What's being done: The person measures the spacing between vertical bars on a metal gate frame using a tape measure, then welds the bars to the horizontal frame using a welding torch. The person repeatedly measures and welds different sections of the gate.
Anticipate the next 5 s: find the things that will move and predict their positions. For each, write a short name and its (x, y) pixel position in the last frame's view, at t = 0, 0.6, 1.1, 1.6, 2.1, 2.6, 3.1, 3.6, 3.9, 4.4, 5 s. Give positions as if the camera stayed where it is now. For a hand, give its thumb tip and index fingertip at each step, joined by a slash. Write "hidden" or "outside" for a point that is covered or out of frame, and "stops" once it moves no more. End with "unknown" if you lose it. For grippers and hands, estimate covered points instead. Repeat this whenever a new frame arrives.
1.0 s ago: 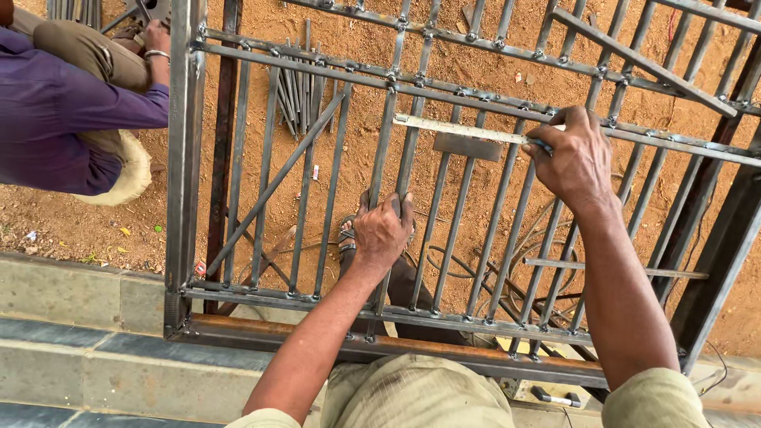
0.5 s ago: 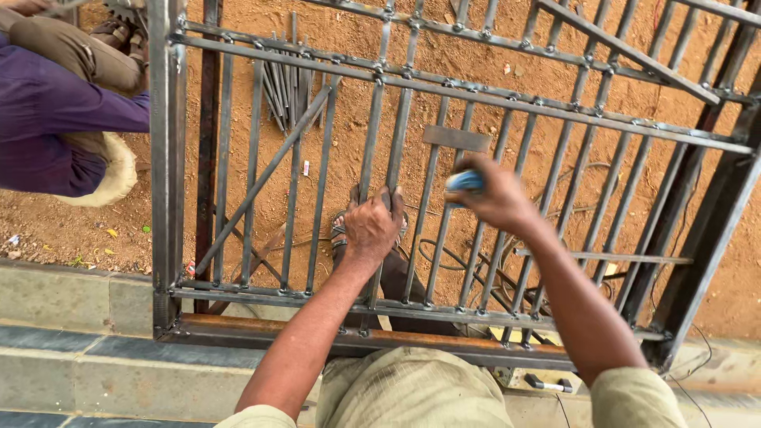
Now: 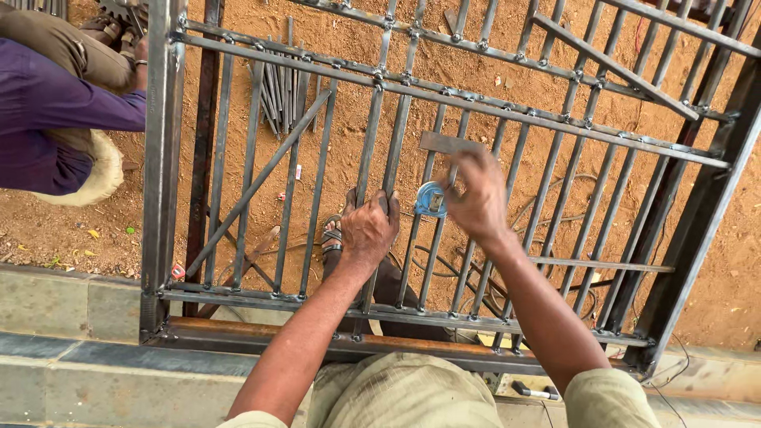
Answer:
small flat metal plate: (452, 145) (424, 117) (414, 113) (443, 131) (423, 125) (417, 112) (460, 145) (446, 135) stops
square steel rod: (616, 68) (616, 68) (616, 68) (616, 68) (616, 68) (616, 68) (616, 68) (616, 68) (616, 68) (608, 82) (510, 162)
right hand: (441, 177)/(450, 156) (434, 125)/(443, 122) (419, 105)/(428, 112) (452, 137)/(450, 137) (434, 128)/(429, 125) (426, 119)/(423, 121) (473, 153)/(477, 145) (463, 141)/(480, 126) (603, 82)/(629, 65) (609, 82)/(609, 98) (501, 162)/(509, 162)

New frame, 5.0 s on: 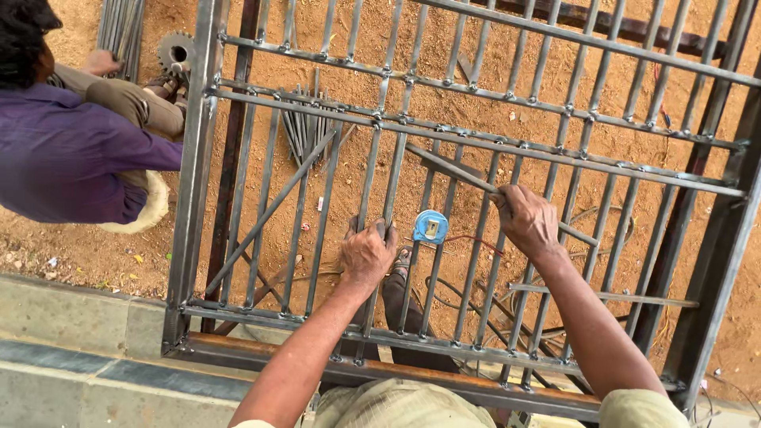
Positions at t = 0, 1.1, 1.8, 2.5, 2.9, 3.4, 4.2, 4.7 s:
square steel rod: (503, 195) (472, 213) (468, 217) (476, 225) (490, 221) (459, 199) (478, 196) (536, 132)
left hand: (394, 227)/(381, 224) (391, 228)/(383, 231) (393, 228)/(383, 228) (391, 204)/(385, 213) (386, 204)/(385, 210) (391, 210)/(387, 213) stops
right hand: (494, 195)/(503, 195) (464, 212)/(475, 217) (464, 215)/(468, 226) (472, 224)/(474, 228) (485, 226)/(491, 222) (458, 217)/(467, 193) (478, 210)/(486, 192) (535, 136)/(541, 134)

